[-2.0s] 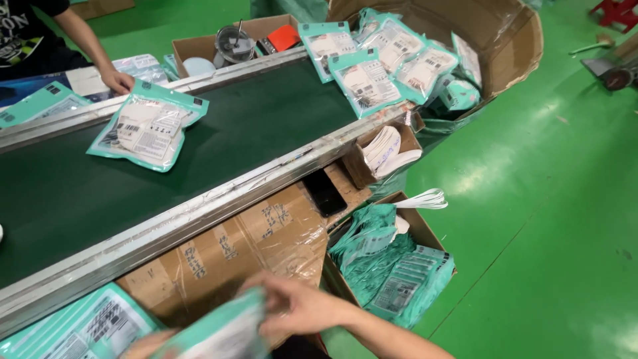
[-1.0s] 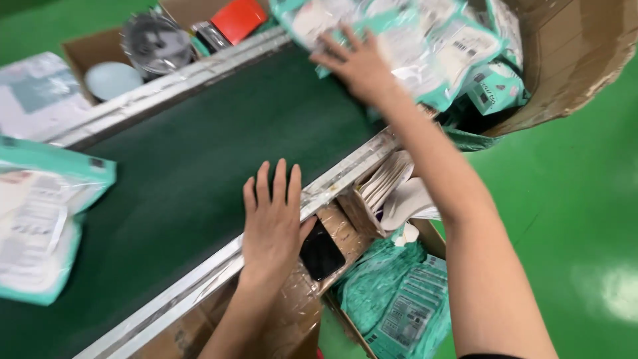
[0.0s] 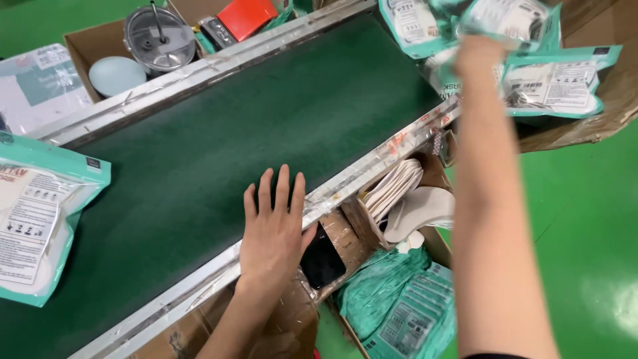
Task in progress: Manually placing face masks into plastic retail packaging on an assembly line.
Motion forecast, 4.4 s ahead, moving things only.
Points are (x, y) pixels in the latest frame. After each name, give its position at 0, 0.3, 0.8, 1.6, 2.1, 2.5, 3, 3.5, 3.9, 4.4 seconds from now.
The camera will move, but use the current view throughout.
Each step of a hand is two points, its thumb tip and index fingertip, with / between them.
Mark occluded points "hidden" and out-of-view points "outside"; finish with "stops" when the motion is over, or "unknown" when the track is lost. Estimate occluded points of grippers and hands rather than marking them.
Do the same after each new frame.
large cardboard-lined green sack: (588, 55) (588, 55) (581, 88) (588, 112) (566, 109) (566, 156) hidden hidden hidden hidden
left hand: (314, 223)/(298, 173) (313, 229)/(299, 178) (311, 234)/(301, 185) (305, 246)/(296, 198) (305, 246)/(298, 201) (289, 249)/(282, 219) outside outside outside outside
right hand: (446, 67)/(462, 49) (494, 129)/(494, 116) (513, 143)/(514, 152) (566, 153)/(561, 148) (551, 113)/(540, 128) (520, 145)/(528, 147) (347, 311)/(357, 296) outside outside outside

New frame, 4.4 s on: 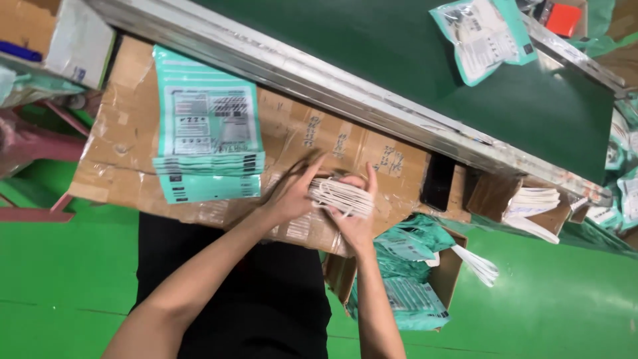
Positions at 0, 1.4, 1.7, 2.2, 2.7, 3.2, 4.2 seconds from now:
stack of white masks: (341, 197) (278, 204) (303, 205) (305, 181) (326, 177) (323, 229) (317, 211)
teal plastic mask pouch: (209, 115) (244, 155) (297, 118) (260, 135) (320, 168) (322, 221) (320, 205)
left hand: (328, 205)/(323, 150) (253, 176)/(250, 172) (287, 199)/(278, 192) (288, 185)/(283, 170) (333, 254)/(338, 238) (298, 215)/(298, 205) (335, 156)/(330, 140)
right hand: (327, 207)/(367, 170) (289, 189)/(294, 179) (323, 181)/(331, 174) (321, 193)/(326, 176) (351, 203)/(353, 189) (373, 209)/(381, 196) (359, 208)/(364, 195)

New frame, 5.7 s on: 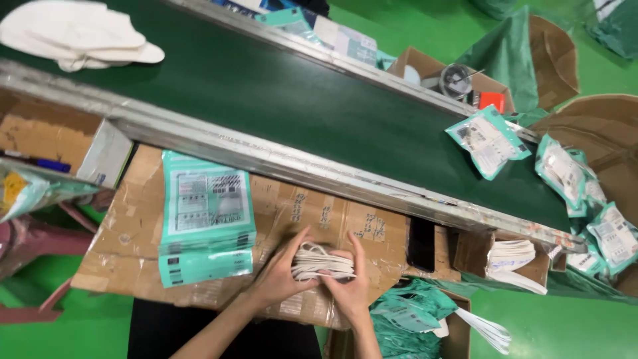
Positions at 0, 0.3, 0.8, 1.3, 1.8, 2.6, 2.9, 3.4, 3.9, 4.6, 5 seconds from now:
stack of white masks: (322, 264) (305, 256) (319, 244) (227, 263) (243, 271) (265, 236) (255, 239) (249, 280) outside outside outside
teal plastic mask pouch: (207, 201) (207, 201) (188, 204) (184, 219) (214, 231) (235, 222) (251, 231) (234, 310) (278, 322) (278, 336) (264, 343)
left hand: (318, 285)/(309, 227) (301, 265)/(291, 226) (215, 236)/(212, 228) (223, 240)/(223, 231) (248, 263)/(247, 258) (262, 257)/(261, 248) (303, 302)/(304, 300) (295, 298)/(289, 291) (267, 291)/(262, 290) (286, 301)/(277, 299) (279, 313)/(282, 311)
right hand: (320, 275)/(349, 232) (318, 272)/(331, 244) (341, 253)/(342, 244) (259, 243)/(263, 227) (272, 247)/(279, 237) (289, 261)/(283, 254) (305, 253)/(299, 242) (318, 293)/(320, 283) (356, 265)/(355, 260) (322, 290)/(328, 273) (310, 309)/(310, 301)

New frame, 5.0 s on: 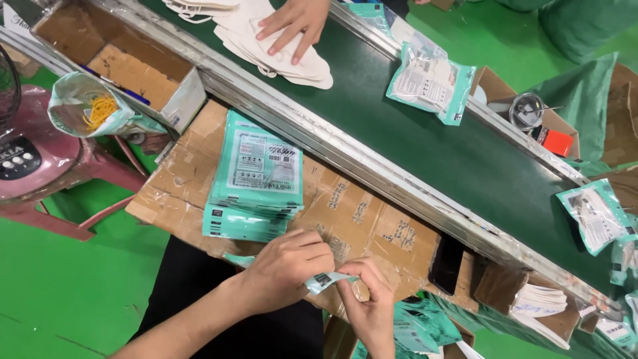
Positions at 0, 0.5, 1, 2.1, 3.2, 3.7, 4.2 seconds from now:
teal plastic mask pouch: (324, 281) (331, 286) (336, 276) (599, 197) (599, 197) (599, 197) hidden
stack of empty teal pouches: (255, 179) (255, 179) (255, 179) (257, 175) (266, 156) stops
stack of white masks: hidden hidden hidden (259, 21) (396, 229) (353, 231) (361, 222)
teal plastic mask pouch: (261, 165) (261, 165) (261, 165) (262, 157) (263, 141) stops
left hand: (317, 273)/(323, 270) (327, 283)/(326, 277) (323, 248)/(320, 243) (228, 170)/(219, 157) (355, 245)/(377, 187) (335, 257)/(338, 196) (345, 241)/(347, 198)
right hand: (339, 282)/(342, 274) (341, 284)/(344, 278) (360, 293)/(370, 266) (294, 195)/(302, 182) (376, 245)/(397, 226) (339, 248)/(376, 218) (346, 244)/(371, 225)

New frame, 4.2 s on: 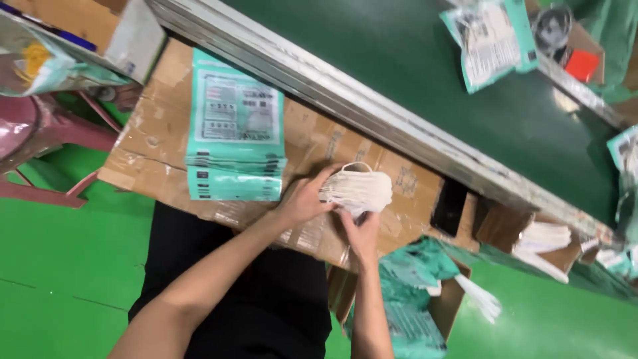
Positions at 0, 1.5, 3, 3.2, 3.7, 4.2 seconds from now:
stack of white masks: (357, 189) (311, 207) hidden (333, 236) (344, 263) (340, 260)
teal plastic mask pouch: (237, 108) (288, 141) (310, 229) (344, 226) (349, 254) (343, 251)
left hand: (342, 208)/(341, 162) (306, 198)/(304, 195) (339, 240)/(344, 230) (301, 211)/(304, 195) (319, 224)/(319, 218) (331, 232)/(331, 225)
right hand: (344, 210)/(369, 187) (324, 182)/(332, 177) (332, 239)/(341, 226) (380, 223)/(401, 211) (390, 225)/(391, 228) (363, 227)/(365, 229)

